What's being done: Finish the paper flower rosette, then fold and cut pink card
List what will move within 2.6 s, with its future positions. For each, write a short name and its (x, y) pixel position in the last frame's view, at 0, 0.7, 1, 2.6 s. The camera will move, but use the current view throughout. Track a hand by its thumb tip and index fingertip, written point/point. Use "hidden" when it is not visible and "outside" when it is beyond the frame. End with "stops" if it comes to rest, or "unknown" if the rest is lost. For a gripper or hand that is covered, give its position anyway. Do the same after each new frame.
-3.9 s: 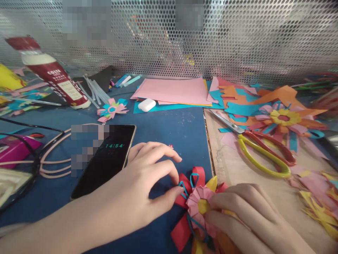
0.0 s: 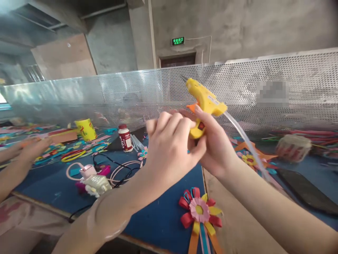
yellow hot glue gun: (205, 103) (263, 167) (238, 174) (240, 177)
left hand: (199, 133)/(196, 129) (172, 186)/(168, 186) (172, 183)/(170, 185) (181, 159)/(181, 162)
right hand: (197, 106)/(182, 109) (238, 177)/(224, 166) (224, 181)/(213, 171) (208, 177)/(208, 178)

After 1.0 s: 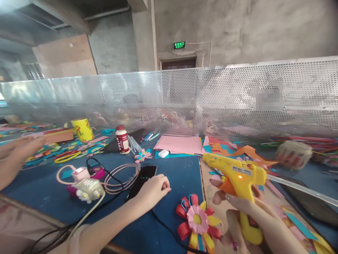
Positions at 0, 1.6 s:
left hand: (169, 189)/(168, 191) (180, 163)/(180, 166)
right hand: (226, 191)/(213, 178) (208, 185)/(207, 185)

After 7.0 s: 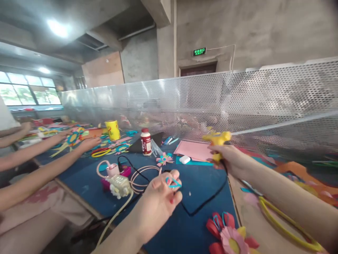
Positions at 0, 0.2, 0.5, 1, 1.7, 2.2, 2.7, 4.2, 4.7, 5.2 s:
pink, red and yellow paper flower rosette: (233, 241) (233, 241) (233, 241) (233, 241) (241, 240) (242, 235) (248, 209) (252, 198) (256, 197) (257, 197)
small blue paper loop: (173, 183) (147, 207) (114, 219) (153, 194) (206, 187) (221, 170) (216, 175) (231, 197) stops
yellow hot glue gun: (218, 141) (168, 144) (120, 149) (116, 158) stops
left hand: (165, 181)/(167, 184) (138, 208)/(138, 216) (91, 223)/(102, 234) (145, 192)/(148, 196) (206, 183)/(204, 186) (221, 169)/(218, 172) (214, 173)/(214, 173) (233, 195)/(230, 200) stops
right hand: (209, 147)/(212, 146) (165, 147)/(163, 151) (117, 149)/(117, 153) (154, 145)/(155, 153) (229, 245)/(236, 229) (242, 245)/(240, 228) (238, 214)/(248, 215) (249, 202)/(248, 193) (251, 202)/(248, 189) (251, 202)/(249, 193)

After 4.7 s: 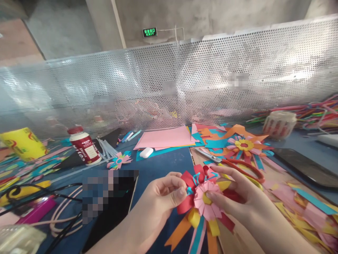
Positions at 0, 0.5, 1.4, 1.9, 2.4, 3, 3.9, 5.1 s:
pink, red and yellow paper flower rosette: (206, 200) (208, 200) (212, 201) (214, 198) (217, 196) (206, 200) (206, 200) (213, 201)
small blue paper loop: (189, 191) (189, 191) (191, 194) (189, 187) (187, 184) (185, 185) (185, 190) (187, 191)
right hand: (210, 186)/(207, 166) (210, 185)/(209, 171) (209, 183)/(208, 169) (212, 182)/(211, 168) (214, 180)/(213, 168) (210, 183)/(211, 171) (205, 186)/(207, 174) (209, 184)/(210, 171)

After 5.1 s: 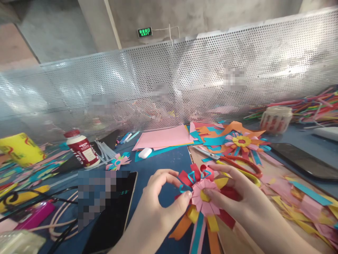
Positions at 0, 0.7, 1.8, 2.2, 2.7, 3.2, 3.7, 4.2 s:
pink, red and yellow paper flower rosette: (205, 197) (204, 198) (203, 201) (202, 202) (202, 203) (203, 205) stops
small blue paper loop: (184, 189) (184, 189) (183, 193) (180, 194) (180, 195) (181, 197) (181, 199) (181, 201)
left hand: (184, 192)/(181, 191) (185, 190)/(183, 197) (187, 195)/(173, 190) (189, 195)/(173, 186) (190, 195)/(174, 181) (201, 206)/(204, 202) (209, 202)/(209, 194) (203, 204)/(206, 205)
right hand: (206, 181)/(207, 169) (205, 182)/(206, 170) (203, 186)/(203, 172) (203, 187)/(204, 172) (202, 188)/(203, 175) (202, 189)/(203, 176) (203, 192)/(203, 176) (204, 192)/(203, 177)

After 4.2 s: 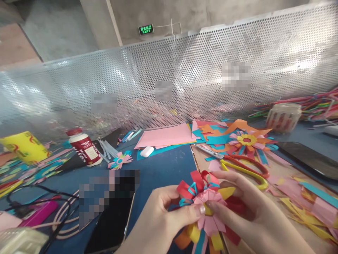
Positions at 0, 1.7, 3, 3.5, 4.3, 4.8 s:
pink, red and yellow paper flower rosette: (208, 210) (214, 202) (217, 178) (205, 172) (213, 187) (212, 189)
left hand: (209, 206)/(211, 207) (64, 218)/(47, 224) (201, 163)/(206, 173) (203, 172)/(204, 167) (194, 175)/(192, 174) (195, 177)/(195, 182)
right hand: (209, 194)/(207, 177) (217, 196)/(217, 173) (223, 169)/(223, 157) (221, 166)/(221, 152) (217, 182)/(218, 167) (216, 184)/(215, 166)

